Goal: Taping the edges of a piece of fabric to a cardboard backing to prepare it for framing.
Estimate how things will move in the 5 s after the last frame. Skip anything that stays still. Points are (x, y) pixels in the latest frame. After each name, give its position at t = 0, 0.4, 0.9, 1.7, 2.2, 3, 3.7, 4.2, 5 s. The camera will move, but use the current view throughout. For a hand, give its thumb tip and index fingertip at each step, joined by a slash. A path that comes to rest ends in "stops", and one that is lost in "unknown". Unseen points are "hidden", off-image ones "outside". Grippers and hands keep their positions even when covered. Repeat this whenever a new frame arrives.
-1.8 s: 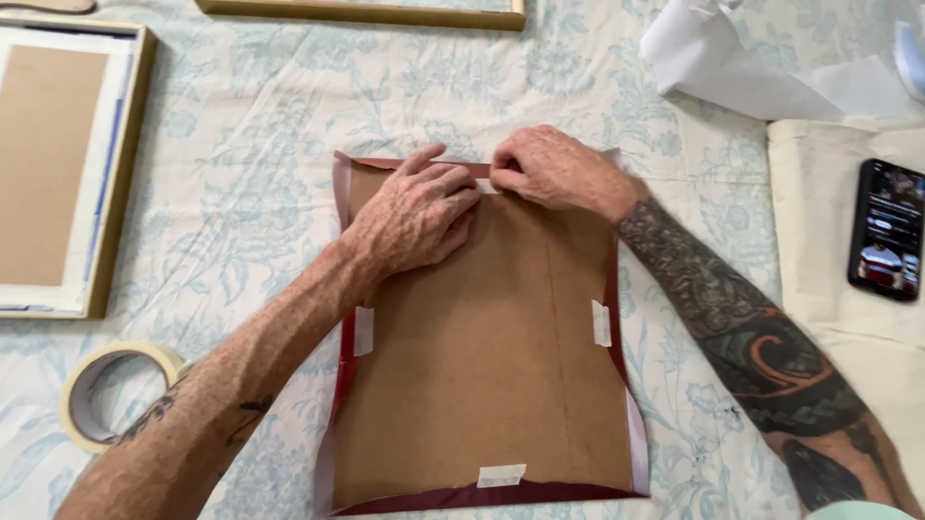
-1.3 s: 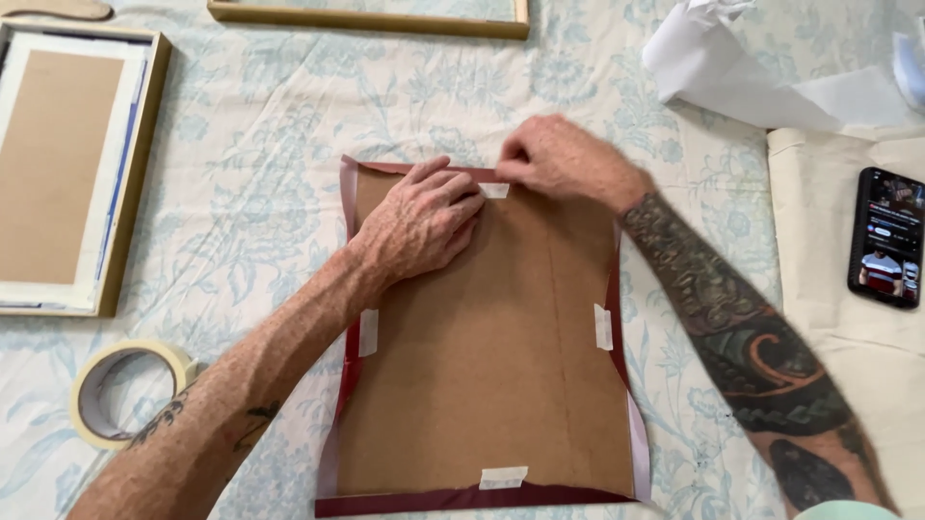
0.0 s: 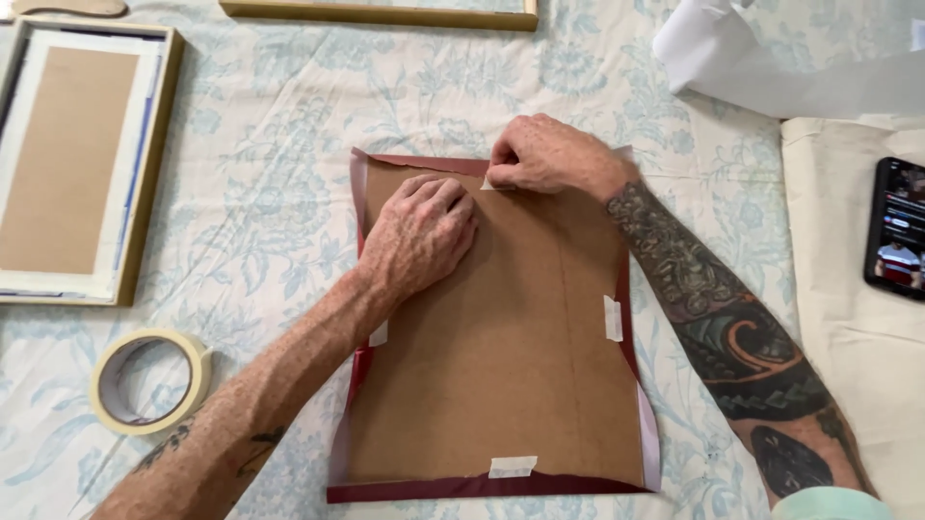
left hand: (469, 222)/(462, 212) (470, 225)/(464, 215) (466, 233)/(465, 218) (356, 436)/(334, 418) (365, 421)/(358, 424) (381, 497)/(370, 478) outside (635, 513)/(651, 490) outside/(656, 489)
right hand: (484, 182)/(508, 191) (485, 183)/(511, 194) (535, 192)/(537, 197) (648, 436)/(662, 414) (639, 441)/(644, 423) (657, 513)/(652, 475) (658, 490)/(654, 465) (674, 499)/(675, 471) (677, 501)/(677, 469)

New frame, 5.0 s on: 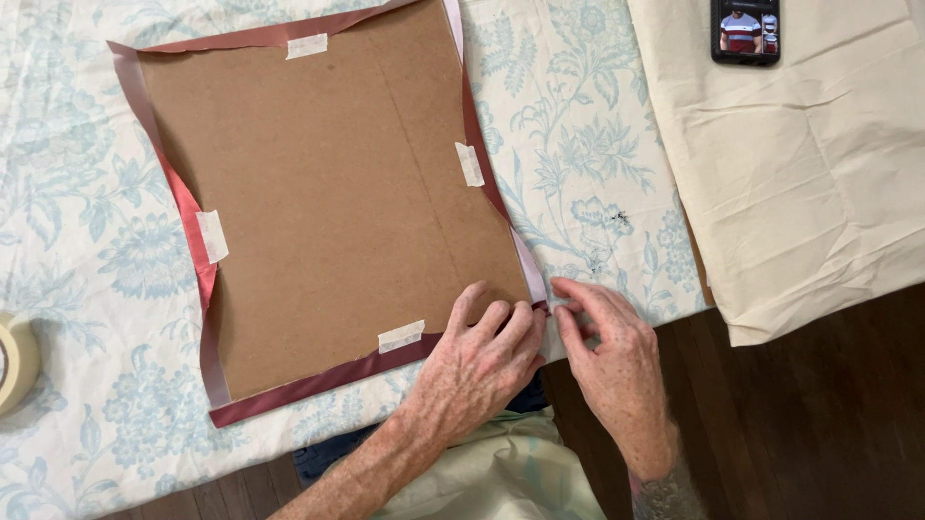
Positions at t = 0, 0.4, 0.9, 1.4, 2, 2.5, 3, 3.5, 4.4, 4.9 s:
left hand: (542, 344)/(535, 307) (554, 383)/(536, 311) (563, 400)/(532, 314) (561, 398)/(540, 311) (555, 395)/(528, 328) (554, 391)/(526, 335) (556, 388)/(526, 336) (555, 387)/(527, 333) (514, 334)/(520, 323) (520, 332)/(522, 316)
right hand: (557, 312)/(551, 283) (550, 308)/(546, 277) (544, 300)/(542, 277) (543, 302)/(545, 278) (529, 315)/(535, 296) (537, 335)/(530, 306) (539, 336)/(531, 307) (534, 343)/(531, 304) (550, 325)/(549, 290) (546, 324)/(555, 276)

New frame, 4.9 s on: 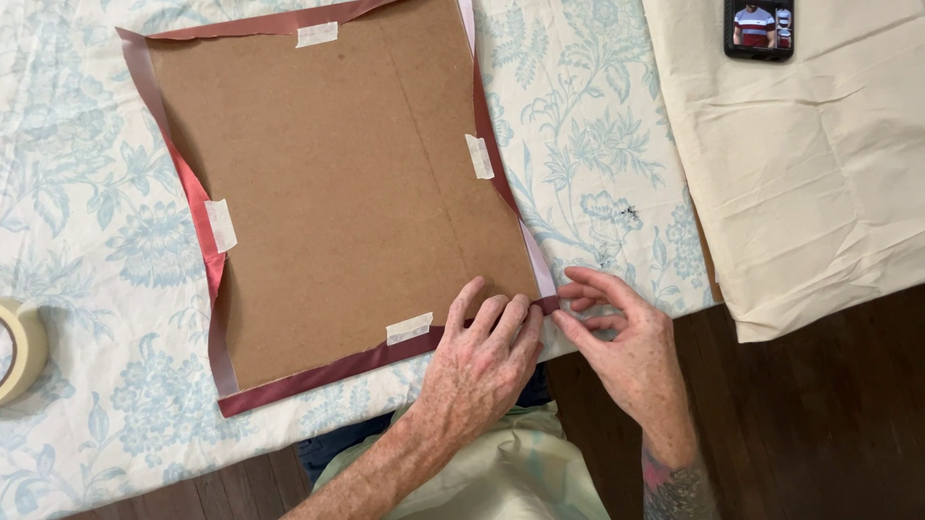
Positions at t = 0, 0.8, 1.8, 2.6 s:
left hand: (530, 324)/(532, 308) (533, 321)/(535, 302) (511, 318)/(525, 310) (508, 317)/(517, 322)
right hand: (556, 317)/(565, 269) (550, 309)/(552, 270) (542, 320)/(544, 287) (537, 320)/(537, 292)

